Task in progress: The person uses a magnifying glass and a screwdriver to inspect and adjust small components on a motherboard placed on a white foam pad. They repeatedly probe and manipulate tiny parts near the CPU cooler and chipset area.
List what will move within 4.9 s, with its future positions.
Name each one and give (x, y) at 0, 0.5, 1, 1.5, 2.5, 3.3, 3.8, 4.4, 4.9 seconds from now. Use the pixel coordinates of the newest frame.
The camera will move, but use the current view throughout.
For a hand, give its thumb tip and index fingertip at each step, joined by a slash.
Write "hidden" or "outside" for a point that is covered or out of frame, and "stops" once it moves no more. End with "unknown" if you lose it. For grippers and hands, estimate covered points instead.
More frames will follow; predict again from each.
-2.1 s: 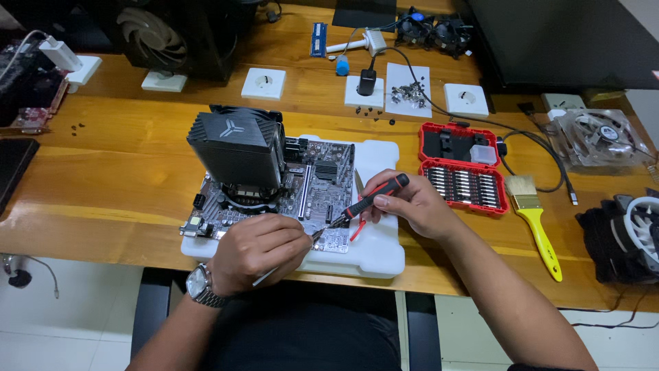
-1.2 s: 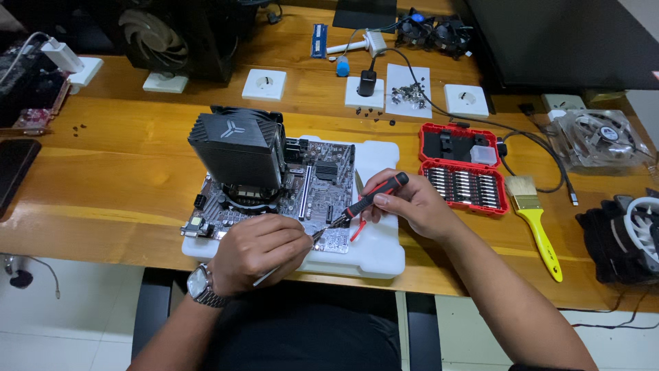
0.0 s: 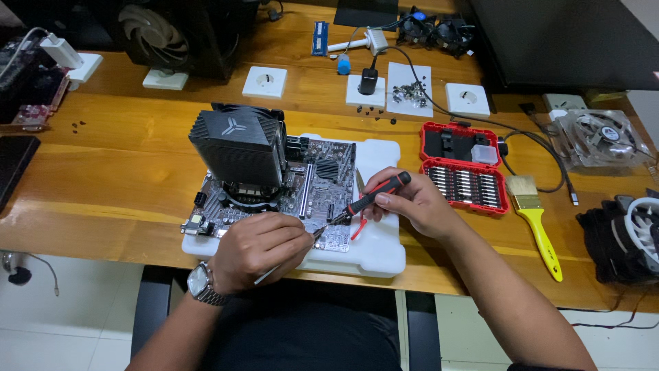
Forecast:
right hand: (376, 199)/(364, 190) (371, 201)/(364, 191) (371, 202)/(363, 193) (370, 204)/(363, 194) (384, 188)/(373, 185) (374, 201)/(363, 195) (376, 197)/(365, 192) (382, 186)/(366, 186) (377, 195)/(363, 193)

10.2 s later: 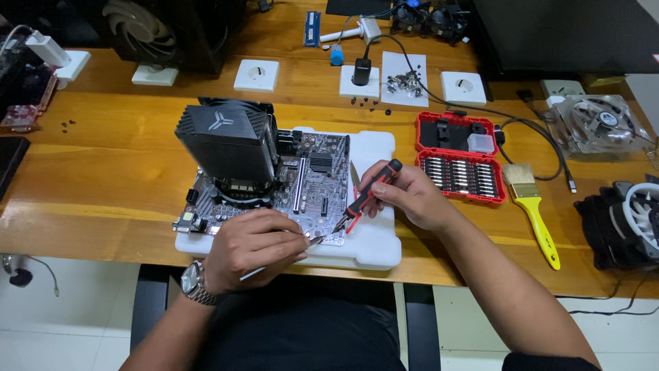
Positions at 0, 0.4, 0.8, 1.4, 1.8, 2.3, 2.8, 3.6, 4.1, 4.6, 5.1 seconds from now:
red and black screwdriver: (366, 196) (364, 196) (362, 199) (363, 200) (363, 200) (363, 200) (364, 200) (402, 167) (398, 149) (409, 141) (418, 140)
right hand: (373, 187)/(356, 187) (372, 189)/(358, 189) (369, 194)/(354, 191) (369, 194)/(354, 191) (368, 194)/(353, 192) (369, 194)/(353, 193) (370, 194)/(354, 193) (418, 150)/(397, 144) (484, 134)/(417, 119) (472, 126)/(417, 151) (414, 150)/(420, 118)

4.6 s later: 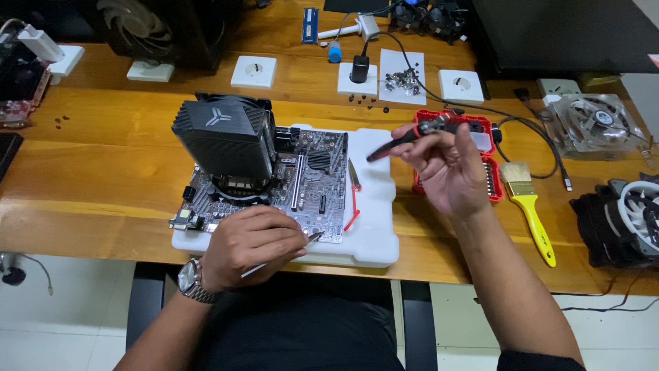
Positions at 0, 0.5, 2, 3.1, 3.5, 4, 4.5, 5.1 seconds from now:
red and black screwdriver: (408, 138) (417, 138) (390, 146) (391, 148) (403, 151) (417, 162) (412, 157) (408, 160)
right hand: (471, 124)/(416, 149) (413, 147)/(419, 115) (374, 161)/(371, 152) (379, 152)/(381, 157) (378, 160)/(387, 131) (393, 157)/(393, 160) (384, 149)/(392, 166) (381, 156)/(389, 175)

